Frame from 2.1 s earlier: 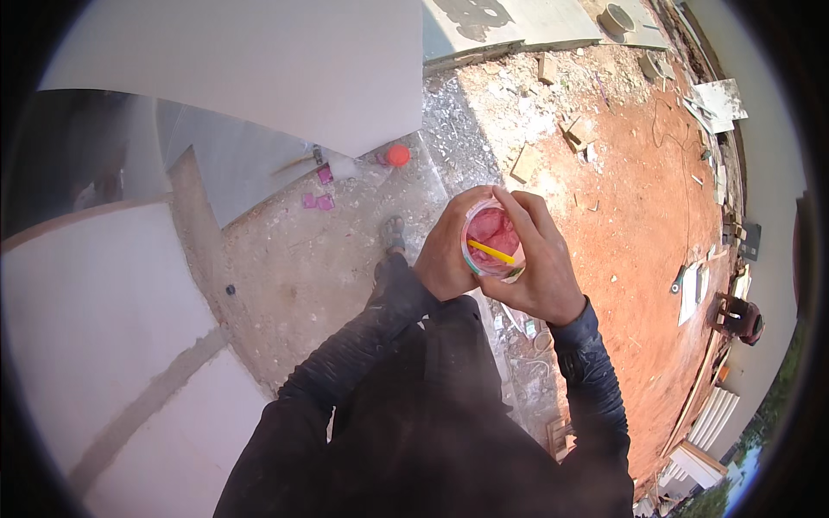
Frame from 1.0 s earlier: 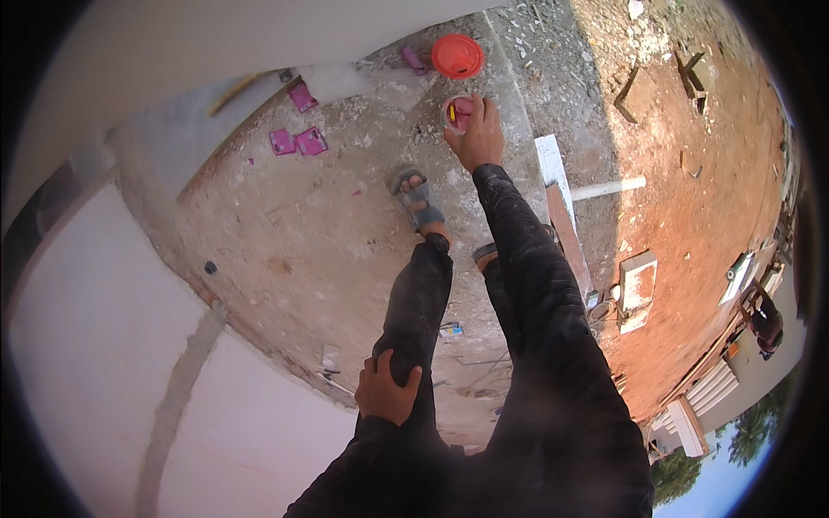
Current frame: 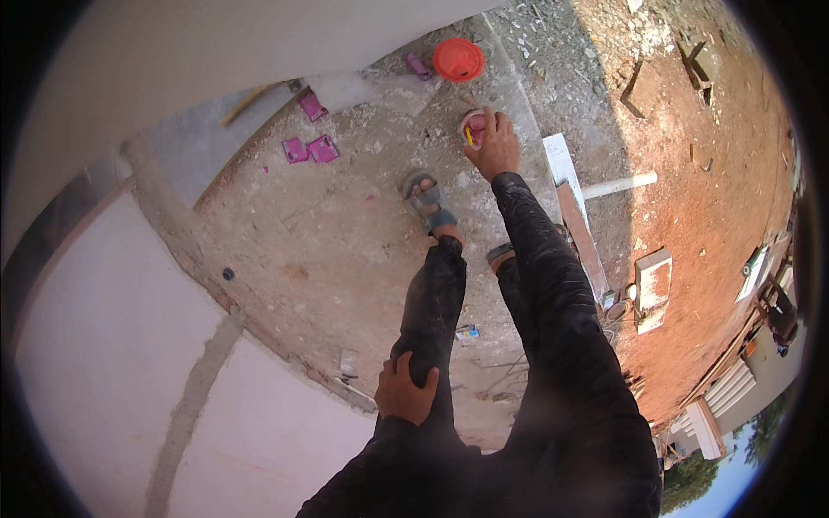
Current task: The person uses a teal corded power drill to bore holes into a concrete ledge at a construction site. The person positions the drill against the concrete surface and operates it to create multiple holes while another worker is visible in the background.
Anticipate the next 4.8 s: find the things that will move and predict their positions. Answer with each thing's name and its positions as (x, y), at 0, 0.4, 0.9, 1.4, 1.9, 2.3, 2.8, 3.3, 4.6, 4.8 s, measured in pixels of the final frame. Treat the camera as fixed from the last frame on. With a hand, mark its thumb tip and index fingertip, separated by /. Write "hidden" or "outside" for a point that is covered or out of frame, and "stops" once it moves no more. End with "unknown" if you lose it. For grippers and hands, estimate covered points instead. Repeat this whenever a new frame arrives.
plastic cup of pink drink with yellow straw: (475, 127) (476, 131) (490, 134) (490, 134) (490, 134) hidden hidden hidden hidden hidden
left hand: (435, 371)/(409, 355) (434, 371)/(409, 355) (442, 371)/(415, 350) (502, 312)/(470, 279) (566, 284)/(524, 268) (607, 62)/(554, 57) unknown
right hand: (470, 144)/(486, 111) (465, 148)/(487, 107) (512, 206)/(553, 168) (565, 368)/(560, 358) (616, 373)/(618, 349) (747, 207)/(735, 204) unknown

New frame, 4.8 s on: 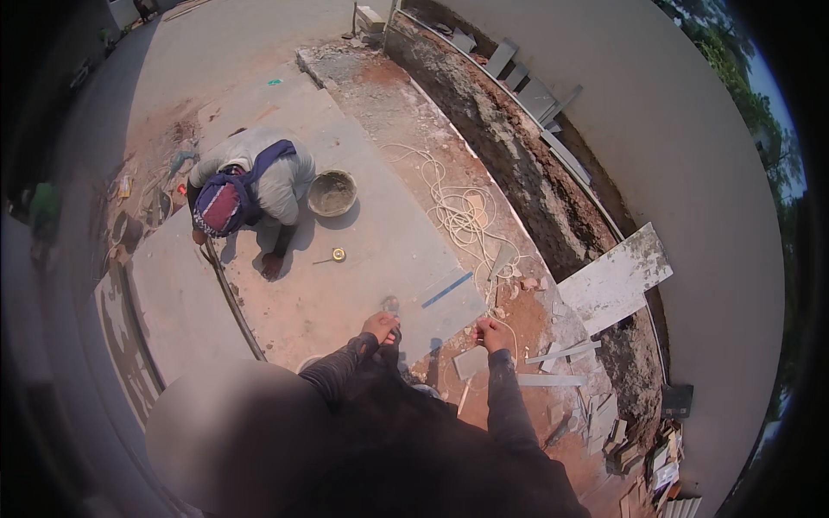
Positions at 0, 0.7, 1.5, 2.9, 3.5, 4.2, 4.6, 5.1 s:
left hand: (399, 321)/(396, 323) (344, 243)/(340, 249) (336, 90)/(342, 104) (260, 72)/(261, 76) (254, 67)/(253, 78) (239, 69)/(245, 78) (241, 71)/(250, 71) (224, 68)/(230, 68)
right hand: (481, 320)/(480, 323) (480, 206)/(476, 211) (411, 92)/(417, 108) (305, 41)/(308, 45) (276, 49)/(278, 52) (218, 68)/(227, 71) (226, 82)/(230, 83) (203, 81)/(203, 82)

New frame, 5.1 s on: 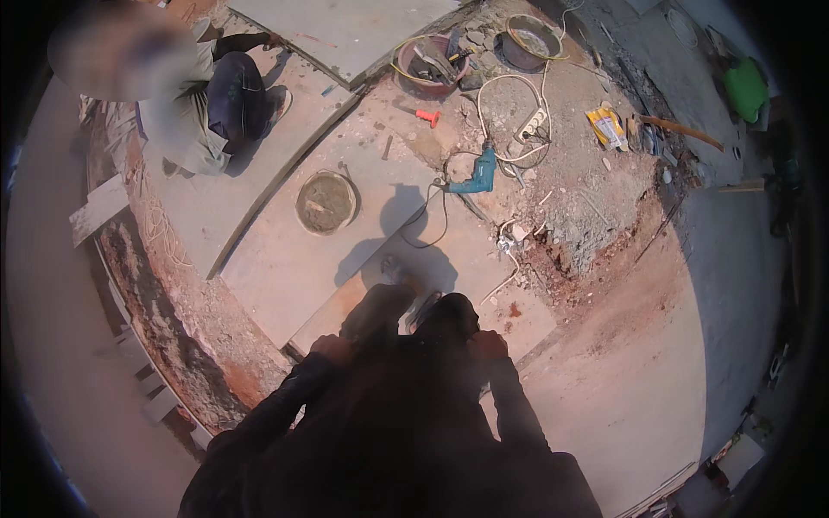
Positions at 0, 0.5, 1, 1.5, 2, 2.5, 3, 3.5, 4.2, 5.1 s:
beige bucket of mortar: (326, 202) (326, 202) (338, 198) (331, 211) (348, 204) stops
thin steel rebar rod: (346, 170) (346, 170) (346, 170) (346, 170) (346, 170) (346, 170) (346, 170) (346, 170) (347, 193) (368, 162)
left hand: (360, 350)/(350, 351) (395, 246)/(397, 248) (385, 247)/(378, 240) (375, 235)/(366, 233) (370, 228)/(359, 232) (369, 228)/(358, 230) (374, 225)/(362, 225) (380, 214)/(370, 213) (349, 177)/(339, 179) (374, 164)/(370, 160)
right hand: (470, 338)/(477, 341) (448, 205)/(448, 202) (353, 210)/(348, 192) (330, 240)/(321, 228) (360, 253)/(358, 252) (361, 255)/(358, 250) (392, 195)/(393, 191) (401, 190)/(404, 186) (402, 185)/(402, 184) (409, 182)/(410, 181)

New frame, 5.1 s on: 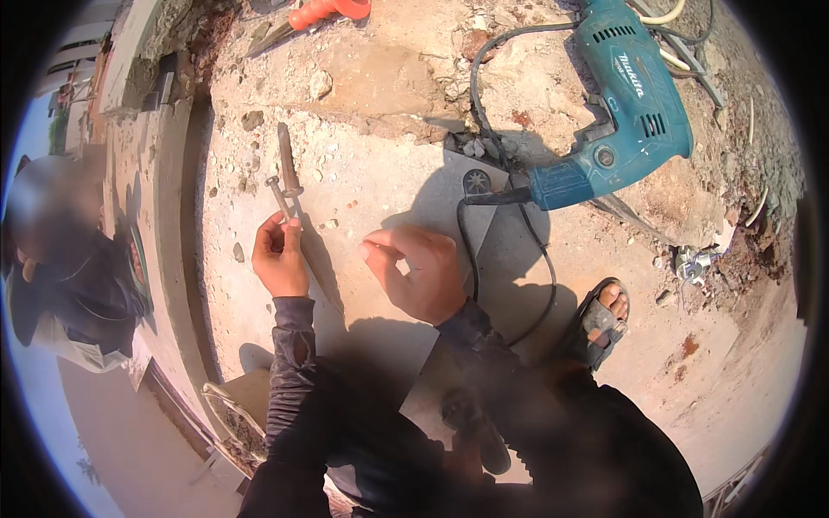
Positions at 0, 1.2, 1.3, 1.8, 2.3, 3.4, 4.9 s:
thin steel rebar rod: (290, 220) (315, 227) stops
teal corded power drill: (628, 110) (682, 94) (679, 89) (341, 215) (300, 210) (275, 215) (264, 217)
left hand: (311, 212)/(302, 205) (357, 256)/(354, 240) (357, 259)/(355, 242) (194, 243)/(259, 190) (233, 187)/(265, 176) (222, 195)/(243, 183) (220, 203)/(239, 191)
right hand: (401, 241)/(404, 234) (690, 125)/(655, 107) (690, 135)/(663, 105) (371, 334)/(342, 278) (301, 237)/(300, 257) (271, 238)/(269, 255) (266, 250)/(275, 276)

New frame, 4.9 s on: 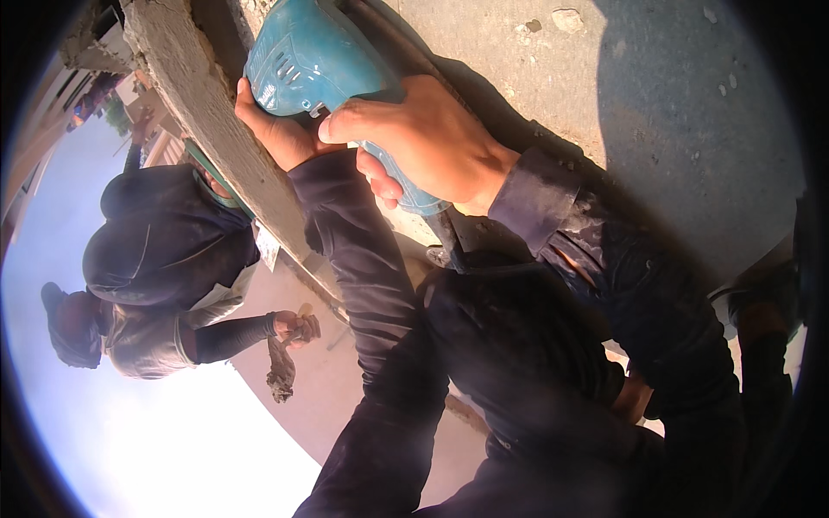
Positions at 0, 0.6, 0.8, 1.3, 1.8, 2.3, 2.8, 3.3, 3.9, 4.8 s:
teal corded power drill: (317, 71) (318, 74) (335, 78) (334, 70) (315, 70) (310, 75) (305, 82) (318, 77) stops
left hand: (235, 86)/(267, 55) (238, 93)/(273, 60) (251, 95)/(286, 65) (261, 90)/(289, 64) (235, 96)/(269, 63) (237, 102)/(272, 68) (233, 106)/(265, 69) (239, 96)/(274, 57) (259, 100)/(270, 79) (250, 99)/(260, 78)
right hand: (330, 131)/(364, 175) (339, 135)/(365, 174) (356, 140)/(381, 175) (356, 133)/(366, 160) (330, 131)/(367, 170) (331, 133)/(359, 171) (329, 135)/(367, 170) (335, 131)/(360, 166) (334, 139)/(341, 159) (331, 138)/(343, 158)

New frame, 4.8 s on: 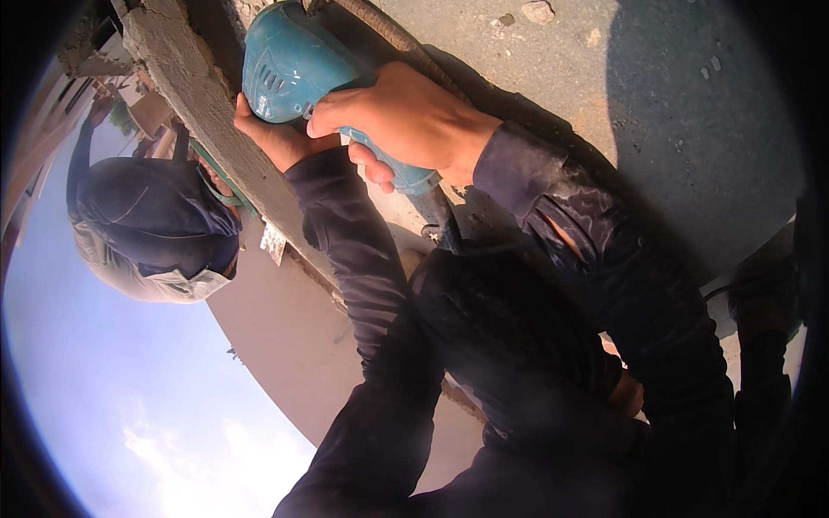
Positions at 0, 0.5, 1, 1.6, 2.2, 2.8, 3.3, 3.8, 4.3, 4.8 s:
teal corded power drill: (302, 71) (296, 86) (298, 82) (298, 103) (299, 94) (294, 93) (298, 91) (299, 85) (299, 61) (301, 75)
left hand: (236, 95)/(247, 74) (231, 114)/(267, 77) (232, 114)/(262, 77) (236, 122)/(259, 83) (236, 121)/(262, 81) (235, 121)/(256, 82) (236, 118)/(261, 79) (237, 114)/(265, 74) (219, 90)/(253, 49) (232, 98)/(263, 66)
right hand: (314, 129)/(329, 149) (315, 137)/(351, 166) (321, 137)/(355, 167) (332, 162)/(345, 177) (329, 146)/(355, 171) (322, 143)/(347, 166) (325, 142)/(356, 166) (320, 139)/(353, 162) (316, 115)/(319, 137) (320, 134)/(325, 152)

